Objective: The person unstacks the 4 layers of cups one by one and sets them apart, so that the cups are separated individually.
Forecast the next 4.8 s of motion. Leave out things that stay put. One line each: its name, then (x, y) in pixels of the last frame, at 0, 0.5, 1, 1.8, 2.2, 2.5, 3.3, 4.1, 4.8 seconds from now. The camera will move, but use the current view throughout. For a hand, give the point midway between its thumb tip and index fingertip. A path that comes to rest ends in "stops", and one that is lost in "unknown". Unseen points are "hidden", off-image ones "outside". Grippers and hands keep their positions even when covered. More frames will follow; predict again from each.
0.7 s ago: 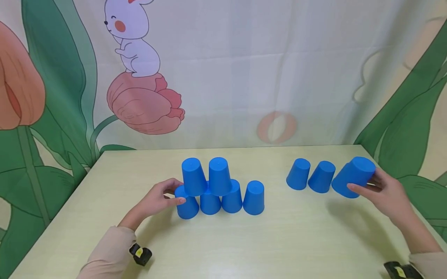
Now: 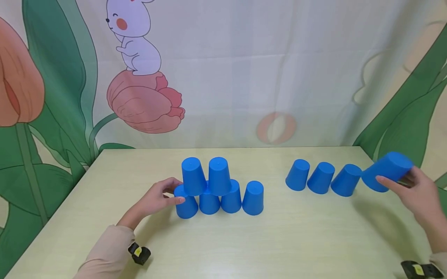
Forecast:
blue plastic cup: (386, 171) (390, 172) (377, 180) (372, 188) stops
right hand: (375, 167) (380, 168) (369, 177) (369, 175) (374, 163) (356, 157) (304, 156) (246, 165) (222, 163)

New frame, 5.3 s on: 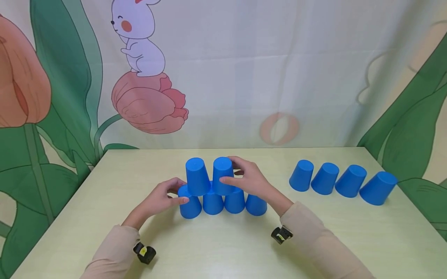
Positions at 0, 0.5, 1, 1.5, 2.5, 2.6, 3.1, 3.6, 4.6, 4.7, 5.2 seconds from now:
blue plastic cup: (223, 176) (228, 176) (244, 178) (265, 180) (300, 188) (305, 188) (325, 194) (345, 197) (360, 199) stops
right hand: (222, 166) (228, 167) (244, 169) (264, 170) (297, 178) (301, 178) (320, 183) (338, 186) (356, 182) (356, 179) (337, 172)

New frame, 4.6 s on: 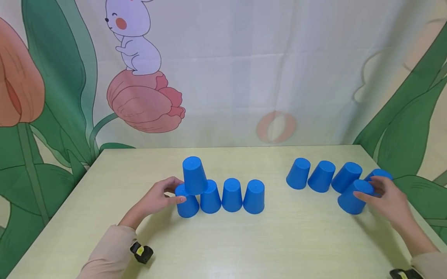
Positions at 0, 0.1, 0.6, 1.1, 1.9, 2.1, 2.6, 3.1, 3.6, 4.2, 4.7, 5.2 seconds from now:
right hand: (352, 179) (352, 176) (333, 170) (304, 168) (268, 164) (260, 163) (242, 161) (224, 159) (206, 163) (196, 166) (193, 165) (199, 165)

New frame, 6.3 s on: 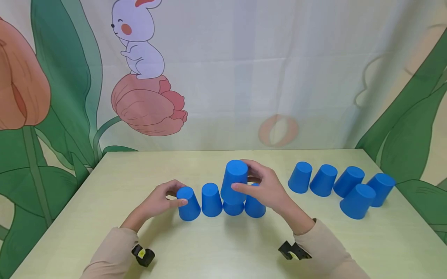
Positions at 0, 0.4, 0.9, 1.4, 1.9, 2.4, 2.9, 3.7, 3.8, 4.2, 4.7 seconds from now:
blue plastic cup: (234, 181) (247, 184) (264, 186) (287, 187) (303, 191) (321, 191) (331, 191) (333, 204) stops
right hand: (234, 170) (245, 173) (261, 173) (282, 176) (298, 176) (315, 178) (322, 180) (326, 187) (326, 187) (327, 177) (313, 173)

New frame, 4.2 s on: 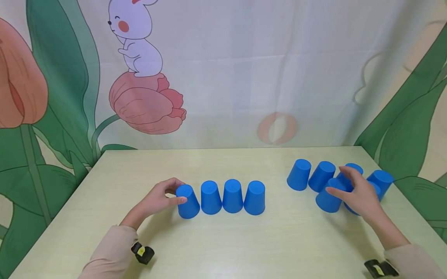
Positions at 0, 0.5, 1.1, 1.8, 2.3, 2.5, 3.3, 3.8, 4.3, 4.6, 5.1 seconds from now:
blue plastic cup: (255, 198) (255, 198) (255, 198) (255, 198) (254, 198) (258, 198) (290, 193) (302, 192) stops
right hand: (325, 173) (311, 169) (279, 173) (255, 180) (251, 185) (254, 185) (287, 178) (296, 177) (300, 175) (301, 170) (277, 175)

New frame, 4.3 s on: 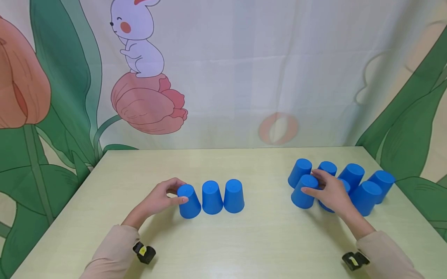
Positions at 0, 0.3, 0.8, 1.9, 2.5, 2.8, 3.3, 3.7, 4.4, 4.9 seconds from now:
blue plastic cup: (234, 196) (234, 196) (234, 196) (234, 196) (233, 197) (237, 199) (249, 201) (264, 204) (296, 208) (311, 210)
right hand: (301, 175) (302, 171) (278, 175) (236, 184) (231, 185) (235, 186) (247, 187) (262, 190) (294, 191) (308, 194)

